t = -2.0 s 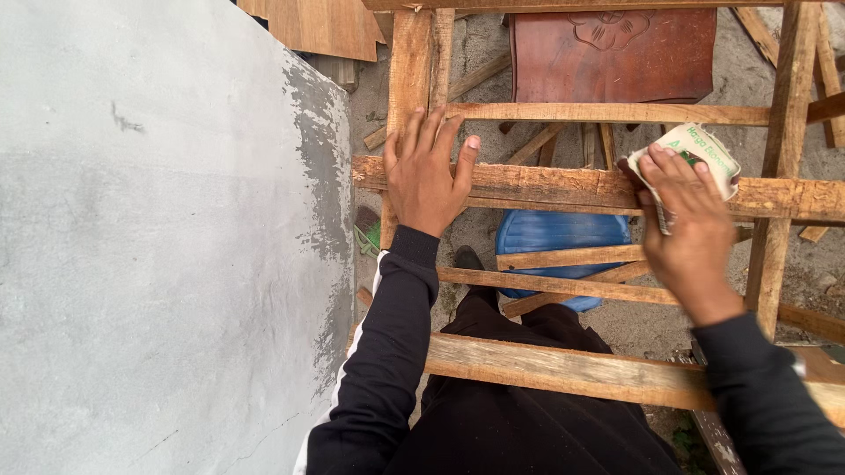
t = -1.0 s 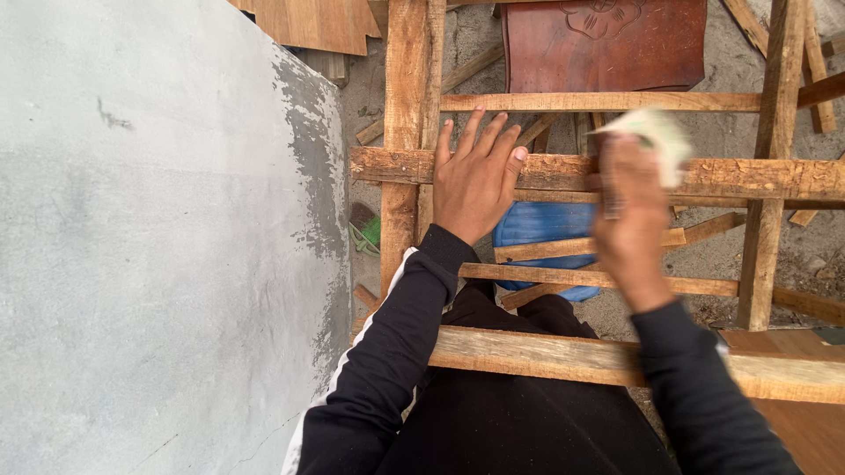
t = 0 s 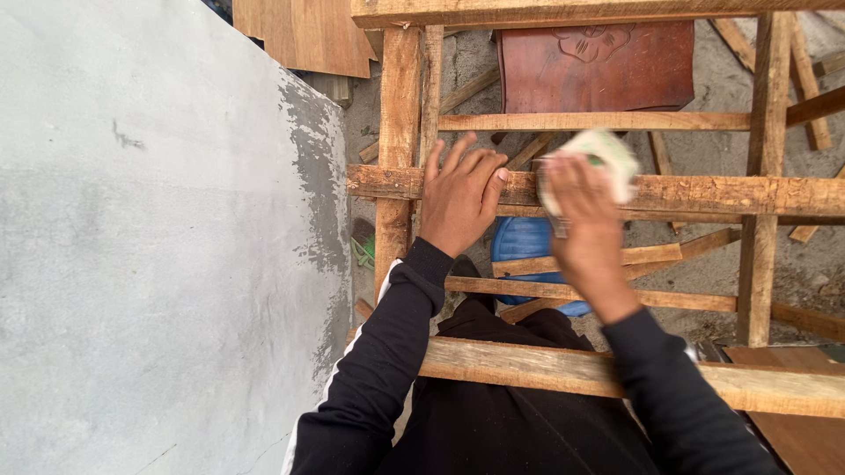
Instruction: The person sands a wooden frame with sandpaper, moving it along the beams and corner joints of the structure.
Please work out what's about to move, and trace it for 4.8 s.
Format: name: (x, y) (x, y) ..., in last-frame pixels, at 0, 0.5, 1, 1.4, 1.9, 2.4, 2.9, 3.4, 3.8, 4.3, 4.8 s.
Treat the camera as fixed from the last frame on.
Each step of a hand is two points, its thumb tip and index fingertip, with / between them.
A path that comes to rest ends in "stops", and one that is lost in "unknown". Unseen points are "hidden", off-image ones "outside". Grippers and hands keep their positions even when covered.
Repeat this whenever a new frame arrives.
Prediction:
folded sandpaper sheet: (588, 172) (555, 171) (555, 169) (595, 174) (510, 170) (479, 176) (496, 181) (533, 177) (527, 182) (577, 182) (600, 192)
left hand: (501, 170)/(504, 159) (486, 167)/(486, 157) (478, 159)/(474, 149) (475, 161)/(473, 151) (414, 137)/(416, 123) (406, 135)/(410, 125) (408, 135)/(410, 125) (401, 136)/(406, 128) (403, 137)/(407, 128) (404, 134)/(412, 130) (396, 138)/(402, 131)
right hand: (564, 217)/(553, 169) (533, 209)/(533, 172) (509, 204)/(520, 172) (546, 200)/(572, 163) (455, 206)/(478, 160) (469, 169)/(461, 164) (455, 149)/(487, 157) (486, 139)/(514, 158) (490, 140)/(516, 166) (550, 145)/(578, 170) (567, 150)/(594, 172)

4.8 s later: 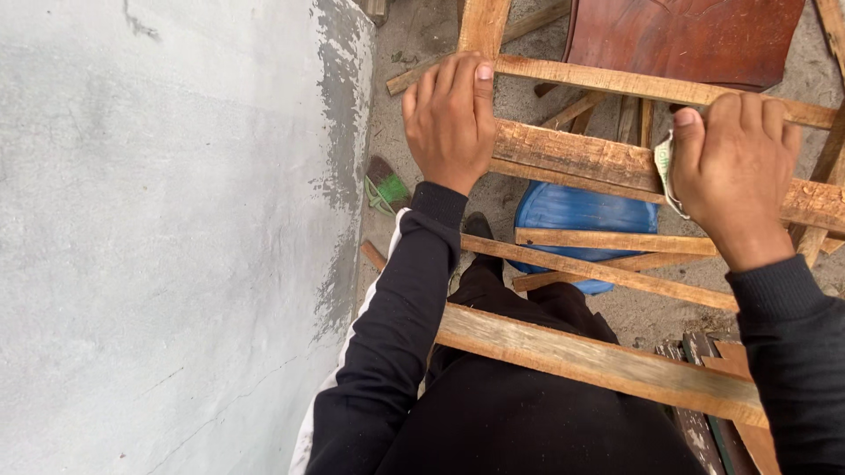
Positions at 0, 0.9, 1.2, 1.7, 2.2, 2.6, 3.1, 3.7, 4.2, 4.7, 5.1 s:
folded sandpaper sheet: (697, 174) (655, 162) (587, 156) (640, 155) (689, 163) (642, 181) (647, 165) (636, 167) (636, 155) (601, 159) (559, 146)
left hand: (481, 70)/(482, 64) (489, 69)/(487, 63) (498, 78)/(492, 69) (551, 109)/(543, 88) (568, 101)/(563, 98) (565, 101)/(558, 105) (576, 95)/(566, 104) (566, 94)/(562, 96) (515, 65)/(517, 58) (505, 62)/(515, 59) (488, 59)/(504, 52)
right hand: (673, 118)/(693, 149) (611, 101)/(637, 148) (557, 93)/(576, 127) (628, 96)/(640, 129) (688, 127)/(692, 148) (614, 182)/(627, 132) (624, 187)/(661, 149) (614, 184)/(667, 149) (598, 177)/(657, 136) (562, 179)/(619, 124) (530, 170)/(578, 117)

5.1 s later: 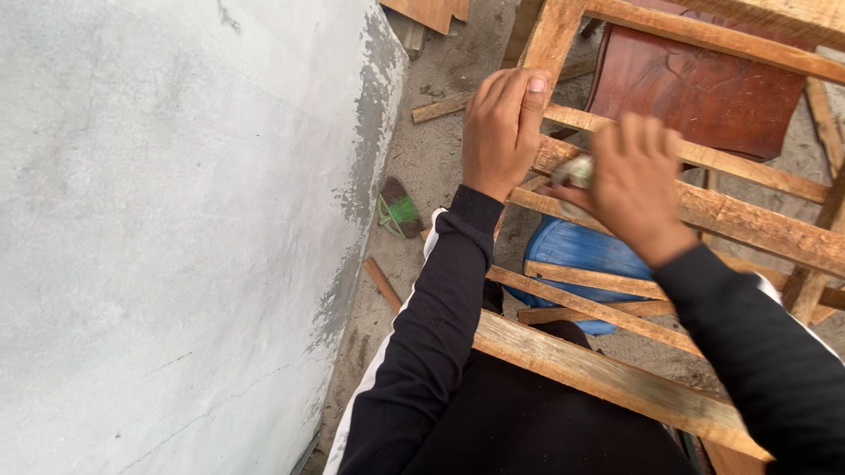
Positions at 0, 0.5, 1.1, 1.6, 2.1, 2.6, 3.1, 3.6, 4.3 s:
folded sandpaper sheet: (584, 173) (662, 179) (679, 189) (664, 175) (639, 159) (751, 201) (774, 206) (671, 187) (667, 175)
left hand: (536, 84)/(547, 81) (522, 74)/(545, 75) (532, 81)/(547, 82) (542, 82)/(541, 82) (535, 82)/(533, 93) (527, 79)/(530, 95) (539, 109)/(543, 96) (555, 132)/(557, 105) (566, 135)/(568, 106)
right hand: (553, 193)/(605, 148) (636, 178)/(680, 137) (636, 216)/(667, 153) (654, 173)/(641, 180) (629, 165)/(629, 167) (738, 214)/(748, 223) (762, 215)/(775, 224) (646, 188)/(653, 166) (604, 196)/(628, 149)

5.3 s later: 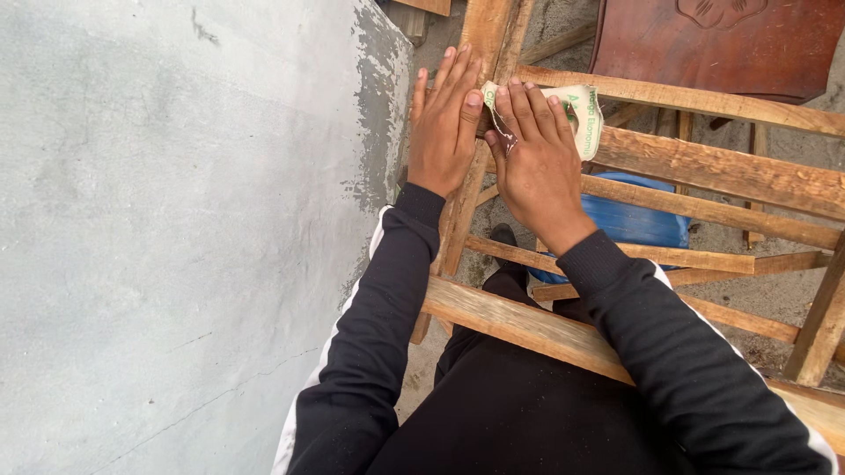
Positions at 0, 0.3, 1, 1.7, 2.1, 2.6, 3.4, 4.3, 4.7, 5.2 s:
folded sandpaper sheet: (548, 120) (590, 124) (523, 110) (718, 157) (765, 189) (729, 180) (719, 158) (691, 165) (793, 175) outside
left hand: (474, 95)/(479, 56) (443, 100)/(459, 53) (437, 96)/(457, 52) (582, 102)/(579, 49) (656, 88)/(650, 52) (654, 82)/(641, 69) (639, 73)/(628, 73) (634, 81)/(622, 90) (630, 84)/(618, 97) (662, 83)/(647, 86)
right hand: (496, 139)/(511, 93) (526, 143)/(536, 94) (488, 141)/(484, 89) (660, 191)/(675, 137) (650, 209)/(701, 128) (697, 127)/(729, 146) (707, 101)/(722, 142) (654, 97)/(666, 114) (774, 116)/(790, 171) (831, 118)/outside

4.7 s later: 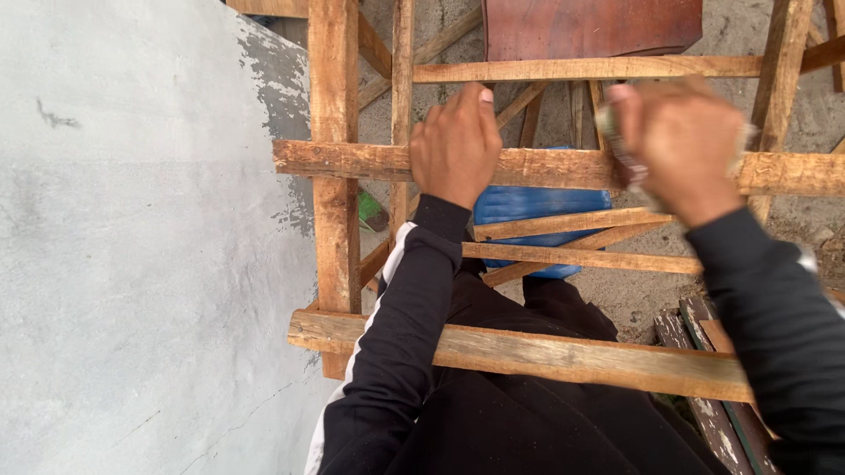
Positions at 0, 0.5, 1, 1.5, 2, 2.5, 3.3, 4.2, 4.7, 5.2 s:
folded sandpaper sheet: (654, 152) (704, 151) (713, 134) (709, 149) (710, 140) (719, 155) (593, 147) (637, 131) (669, 134) (699, 144)
left hand: (482, 98)/(481, 108) (505, 95)/(499, 96) (545, 82)/(527, 82) (545, 83)/(526, 76) (543, 84)/(535, 76) (542, 88)/(534, 82) (521, 96)/(536, 83) (540, 94)/(539, 90) (539, 89)/(530, 101) (532, 90)/(529, 98)
right hand: (623, 101)/(652, 147) (669, 96)/(700, 135) (680, 90)/(710, 123) (680, 97)/(699, 127) (670, 96)/(697, 128) (686, 94)/(695, 129) (549, 99)/(571, 122) (608, 90)/(627, 122) (634, 90)/(660, 115) (677, 94)/(698, 107)

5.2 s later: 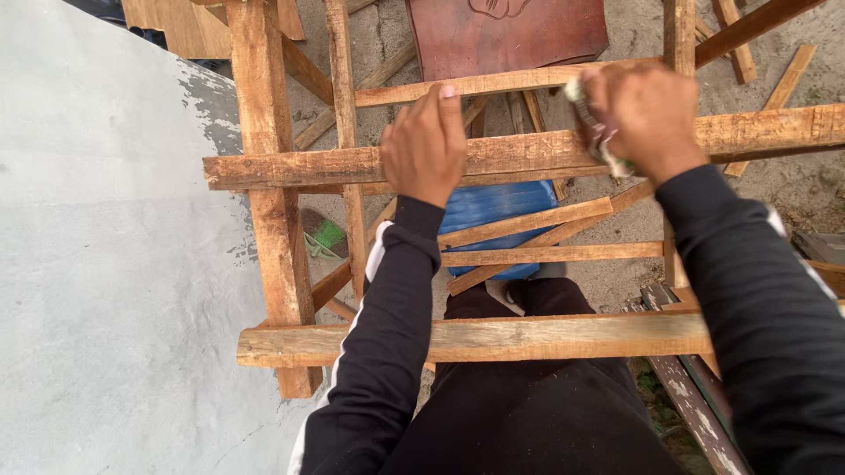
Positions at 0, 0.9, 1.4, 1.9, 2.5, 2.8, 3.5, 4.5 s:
folded sandpaper sheet: (615, 125) (602, 129) (609, 123) (606, 131) (623, 146) (657, 122) (619, 144) (625, 140)
left hand: (448, 88)/(453, 99) (541, 73)/(524, 73) (545, 70)/(525, 71) (553, 77)/(540, 76) (567, 78)/(553, 87) (564, 74)/(549, 78) (573, 66)/(556, 69) (562, 77)/(548, 84)
right hand: (587, 82)/(609, 92) (566, 99)/(593, 125) (573, 91)/(608, 118) (568, 105)/(593, 123) (604, 106)/(618, 126) (632, 88)/(648, 109) (594, 105)/(612, 125) (596, 102)/(614, 113)

